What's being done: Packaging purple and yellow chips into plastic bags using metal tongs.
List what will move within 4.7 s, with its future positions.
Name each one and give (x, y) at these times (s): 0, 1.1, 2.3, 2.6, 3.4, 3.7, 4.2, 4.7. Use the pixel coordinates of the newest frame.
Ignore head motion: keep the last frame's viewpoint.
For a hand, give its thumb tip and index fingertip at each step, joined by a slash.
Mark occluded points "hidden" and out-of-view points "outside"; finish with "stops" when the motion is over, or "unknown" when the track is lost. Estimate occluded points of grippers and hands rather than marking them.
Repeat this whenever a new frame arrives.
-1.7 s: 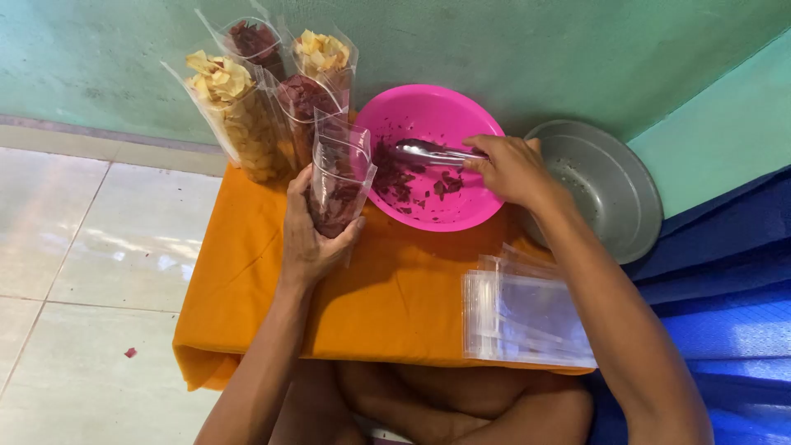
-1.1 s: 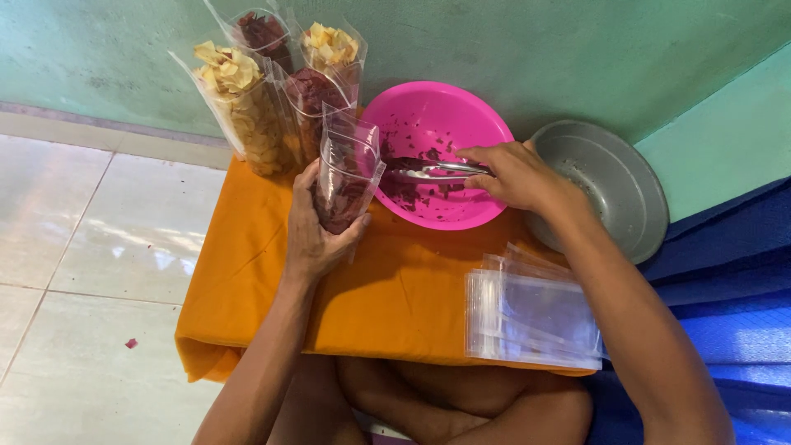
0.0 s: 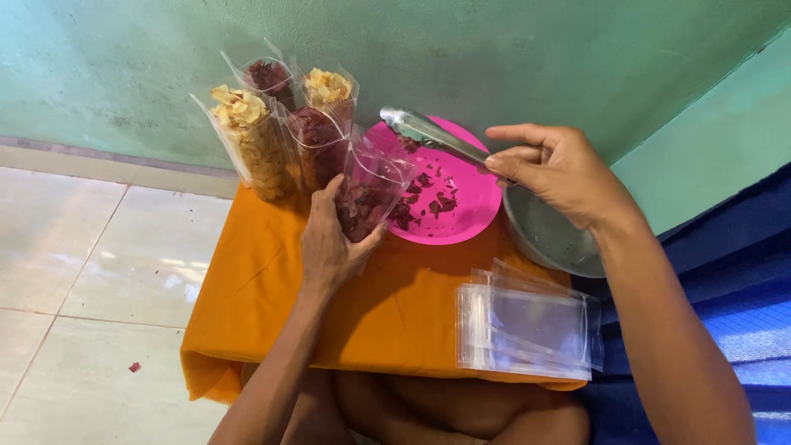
metal tongs: (445, 140) (469, 213) (476, 191) (475, 186) (485, 193) (473, 199) (462, 200) (457, 202)
clear plastic bag partly filled with purple chips: (370, 193) (348, 203) (342, 213) (354, 226) stops
left hand: (381, 226)/(340, 175) (369, 232)/(318, 183) (366, 244)/(321, 186) (317, 229)/(342, 202) (301, 209)/(353, 209) stops
right hand: (495, 163)/(491, 134) (492, 196)/(489, 208) (490, 195)/(493, 178) (478, 200)/(490, 195) (492, 214)/(501, 216) (489, 216)/(507, 223) (487, 197)/(499, 218) (490, 212)/(496, 202)

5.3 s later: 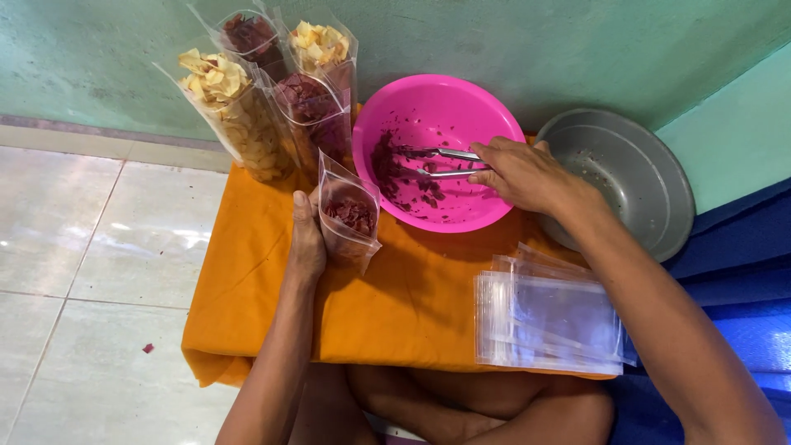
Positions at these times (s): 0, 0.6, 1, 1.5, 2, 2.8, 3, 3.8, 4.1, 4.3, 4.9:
metal tongs: (442, 162) (438, 159) (449, 164) (460, 143) (469, 123) (448, 180) (446, 181) (467, 132) (433, 156) (458, 116) (449, 164)
clear plastic bag partly filled with purple chips: (349, 215) (351, 214) (356, 208) (378, 193) (359, 195) (345, 201) (347, 199) (362, 194) (361, 195) (354, 193) (348, 200)
left hand: (295, 194)/(352, 189) (299, 205)/(347, 188) (312, 211)/(356, 192) (340, 191)/(350, 184) (317, 194)/(344, 190) (299, 203)/(343, 186) (302, 203)/(345, 190) (312, 200)/(342, 189) (313, 200)/(340, 185) (306, 198)/(337, 191) (303, 206)/(348, 186)
right hand: (472, 181)/(472, 148) (470, 181)/(468, 157) (480, 175)/(479, 181) (527, 157)/(515, 155) (531, 150)/(517, 149) (471, 201)/(475, 174) (469, 200)/(469, 184) (538, 162)/(521, 168) (502, 185)/(485, 161) (532, 154)/(520, 141) (473, 188)/(479, 178)

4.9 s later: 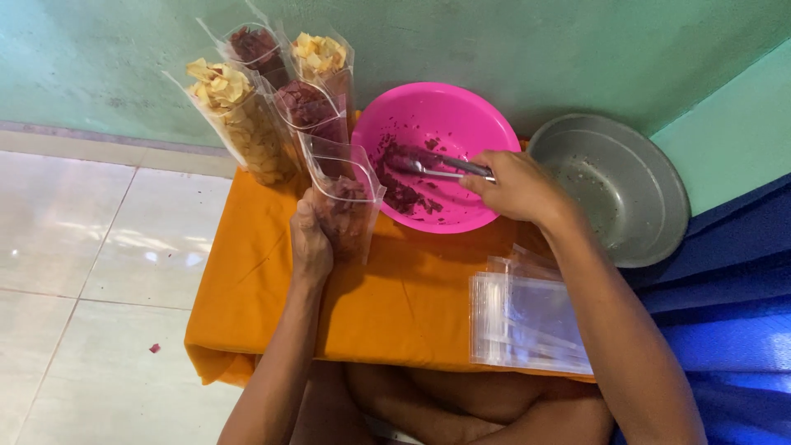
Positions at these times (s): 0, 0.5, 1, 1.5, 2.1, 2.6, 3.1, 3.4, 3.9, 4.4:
metal tongs: (442, 166) (489, 177) (475, 200) (478, 204) (480, 197) (480, 197) (474, 196) (490, 193) (553, 187) (483, 211)
clear plastic bag partly filled with purple chips: (344, 200) (334, 199) (317, 210) (316, 209) (320, 202) (315, 197) (299, 210) stops
pink plastic bowl: (435, 157) (435, 157) (435, 157) (435, 157) (435, 157) (435, 157) (435, 157) (434, 155) (454, 173) (458, 173)
left hand: (299, 205)/(344, 188) (355, 227)/(311, 180) (359, 252)/(293, 209) (352, 256)/(297, 218) (361, 247)/(280, 212) (356, 243)/(279, 211) (347, 293)/(304, 276) (396, 195)/(369, 199) (396, 227)/(403, 220) (394, 229)/(398, 222)
right hand: (466, 189)/(472, 179) (509, 201)/(515, 195) (473, 243)/(482, 233) (468, 247)/(499, 217) (471, 244)/(495, 213) (469, 245)/(494, 213) (468, 248)/(496, 215) (479, 240)/(495, 213) (553, 234)/(567, 207) (492, 241)/(505, 211)

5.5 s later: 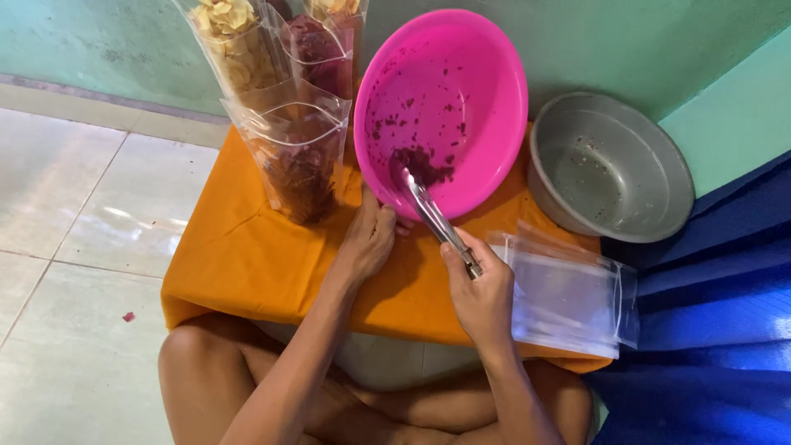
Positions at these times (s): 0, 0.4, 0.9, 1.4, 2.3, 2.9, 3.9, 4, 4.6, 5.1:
metal tongs: (435, 220) (441, 227) (470, 171) (474, 163) (483, 211) (485, 191) (384, 98) (375, 87) (436, 70) (496, 143)
clear plastic bag partly filled with purple chips: (294, 161) (294, 161) (294, 161) (294, 161) (294, 161) (294, 161) (304, 142) (305, 142) (298, 143) (291, 151)
pink plastic bowl: (440, 116) (446, 130) (456, 131) (464, 142) (459, 136) (428, 133) stops
left hand: (389, 203)/(391, 178) (381, 186)/(379, 180) (387, 187)/(379, 163) (388, 190)/(388, 173) (387, 190)/(387, 172) (381, 187)/(355, 155) (328, 181)/(239, 105) (330, 180)/(237, 106) (333, 183)/(228, 113) (381, 228)/(381, 217)
right hand: (442, 247)/(446, 230) (456, 252)/(462, 234) (474, 213)/(484, 193) (490, 200)/(499, 170) (532, 228)/(523, 237) (537, 207)/(537, 222) (456, 84)/(443, 97) (445, 82)/(437, 87) (517, 73)/(534, 109) (550, 171)/(538, 183)

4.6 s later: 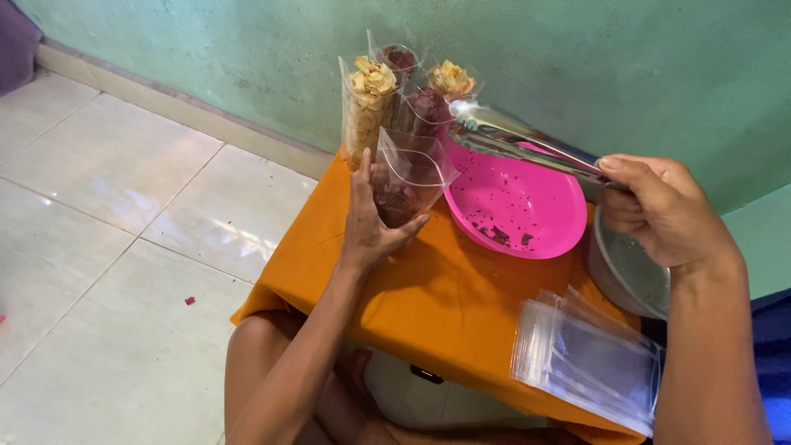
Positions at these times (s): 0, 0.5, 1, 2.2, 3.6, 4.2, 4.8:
metal tongs: (538, 147) (565, 213) (580, 242) (559, 195) (545, 213) (532, 214) (528, 221)
pink plastic bowl: (512, 194) (512, 194) (532, 194) (519, 184) stops
left hand: (425, 217)/(363, 148) (458, 263)/(458, 254) (461, 227)/(461, 207) (426, 219)/(389, 189) (436, 221)/(398, 185) stops
right hand: (607, 161)/(616, 191) (615, 245)/(600, 254) (622, 245)/(616, 245) (616, 220)/(615, 236) (559, 241)/(565, 237) (530, 237)/(546, 232) (526, 244)/(548, 238)

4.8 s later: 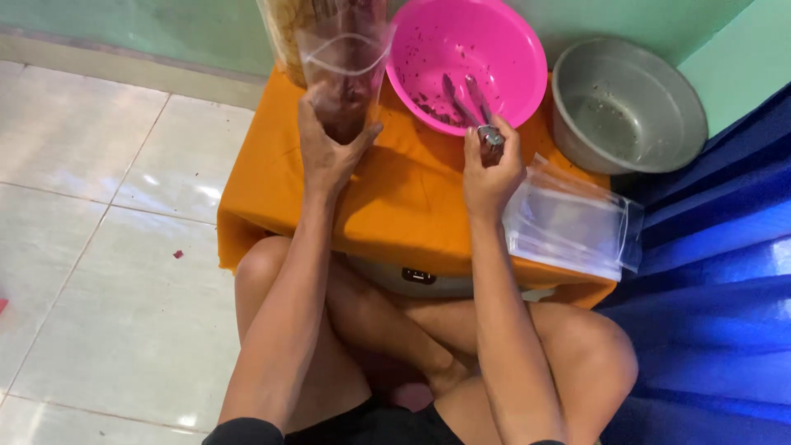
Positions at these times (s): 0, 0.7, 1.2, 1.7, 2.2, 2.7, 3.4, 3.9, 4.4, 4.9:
metal tongs: (476, 111) (457, 96) (457, 96) (457, 96) (457, 96) (457, 96) (457, 96) (457, 96) (469, 159) (490, 150)
clear plastic bag partly filled with purple chips: (344, 82) (350, 96) (337, 86) (333, 75) (334, 75) (319, 84) (312, 85) stops
pink plastic bowl: (466, 64) (466, 64) (466, 64) (466, 64) (466, 64) (466, 64) (470, 88) (466, 106) (464, 105) (455, 99)
left hand: (377, 123)/(335, 93) (372, 131)/(293, 70) (371, 121)/(344, 71) (363, 114)/(329, 45) (370, 108)/(305, 63) (360, 124)/(301, 89) (353, 178)/(339, 152) (407, 139)/(413, 142) (407, 141)/(413, 138) (401, 136)/(405, 130)
right hand: (472, 131)/(493, 121) (455, 146)/(505, 114) (450, 150)/(497, 118) (448, 153)/(502, 121) (446, 151)/(497, 115) (454, 148)/(501, 111) (456, 160)/(459, 152) (497, 196)/(492, 168) (458, 175)/(472, 151) (480, 168)/(491, 160)

